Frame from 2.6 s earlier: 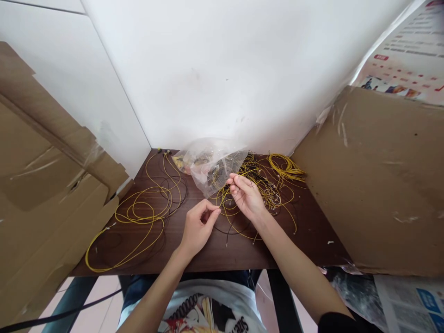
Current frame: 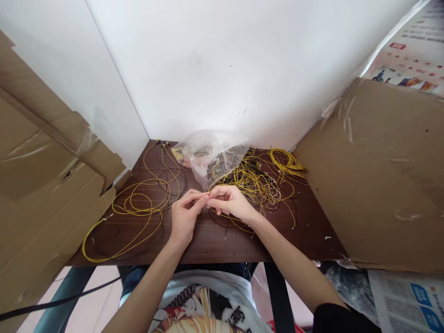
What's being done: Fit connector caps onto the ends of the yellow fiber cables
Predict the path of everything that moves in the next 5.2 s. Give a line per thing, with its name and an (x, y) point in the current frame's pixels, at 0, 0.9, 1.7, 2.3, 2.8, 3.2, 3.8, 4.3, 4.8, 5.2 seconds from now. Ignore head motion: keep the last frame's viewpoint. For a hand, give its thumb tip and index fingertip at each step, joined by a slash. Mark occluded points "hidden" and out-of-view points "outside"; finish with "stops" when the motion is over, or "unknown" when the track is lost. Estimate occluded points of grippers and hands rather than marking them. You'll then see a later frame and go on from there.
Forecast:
thin yellow fiber cable: (221, 209) (227, 207) (227, 218) (231, 226) (222, 238) (204, 225) (194, 228) (207, 199) (231, 217) (231, 218)
left hand: (210, 198)/(210, 197) (215, 221)/(218, 222) (200, 251)/(197, 264) (207, 211)/(215, 214) (214, 204)/(212, 202) (190, 194)/(186, 193) unknown
right hand: (208, 203)/(209, 202) (231, 175)/(227, 177) (261, 160)/(264, 159) (243, 195)/(240, 202) (212, 233)/(214, 238) (215, 249)/(213, 252) (237, 258)/(236, 260) (254, 211)/(254, 214) (219, 191)/(213, 190) (216, 192)/(212, 190)

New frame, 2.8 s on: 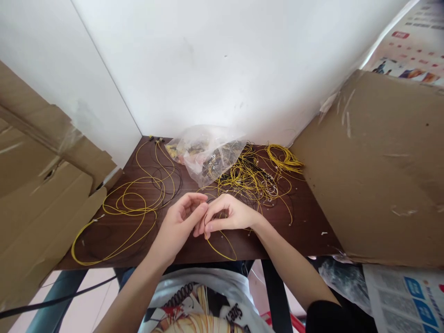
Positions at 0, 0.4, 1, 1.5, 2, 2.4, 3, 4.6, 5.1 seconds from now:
thin yellow fiber cable: (218, 239) (198, 226) (189, 228) (202, 198) (227, 216) (227, 217) (226, 215) (216, 216) (217, 216)
left hand: (210, 204)/(208, 201) (183, 194)/(178, 193) unknown
right hand: (208, 234)/(209, 239) (210, 250)/(208, 253) (233, 257)/(233, 260) (251, 209)/(250, 212) (214, 190)/(209, 189) (211, 191)/(208, 189) (210, 191)/(206, 194) (213, 185)/(209, 188) (213, 185)/(210, 187)

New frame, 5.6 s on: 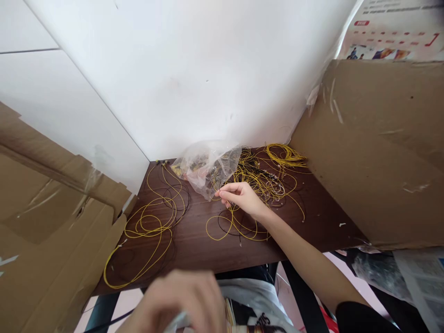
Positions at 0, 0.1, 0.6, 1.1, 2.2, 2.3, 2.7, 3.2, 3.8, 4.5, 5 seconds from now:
thin yellow fiber cable: (228, 225) (227, 227) (227, 233) (228, 234) (228, 235) (227, 235) (227, 237) (232, 237) (231, 233) (232, 235) (229, 237)
right hand: (218, 195)/(216, 198) (216, 197)/(214, 200) (211, 209)/(208, 213) (213, 207)/(211, 209) (213, 211)/(211, 211) (213, 211)/(211, 212) (215, 211)/(215, 215) (215, 211)/(213, 215) (216, 211)/(217, 217) (216, 213)/(213, 217) (210, 210)/(212, 214)

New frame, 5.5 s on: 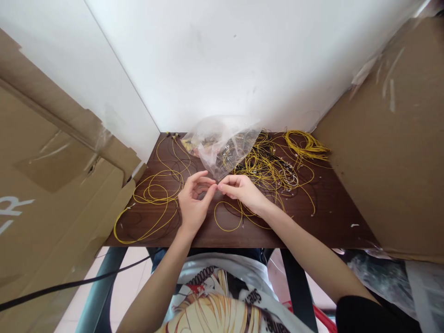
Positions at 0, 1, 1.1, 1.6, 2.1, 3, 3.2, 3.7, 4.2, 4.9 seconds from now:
left hand: (216, 187)/(207, 173) (218, 188)/(219, 182) stops

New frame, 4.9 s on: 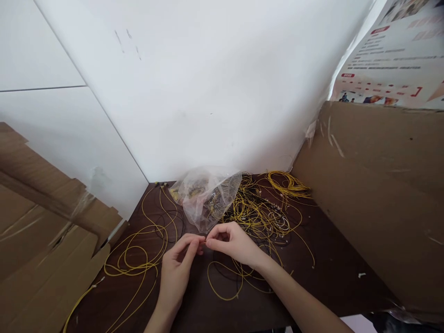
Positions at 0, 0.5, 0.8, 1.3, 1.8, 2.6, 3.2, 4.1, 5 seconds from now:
left hand: (199, 241)/(206, 241) (202, 243)/(205, 242) (204, 244)/(207, 240) (204, 240)/(209, 240) (209, 248)/(210, 244) (207, 246)/(211, 245) (209, 249)/(210, 245) (205, 246)/(206, 246) (204, 245)/(204, 245)

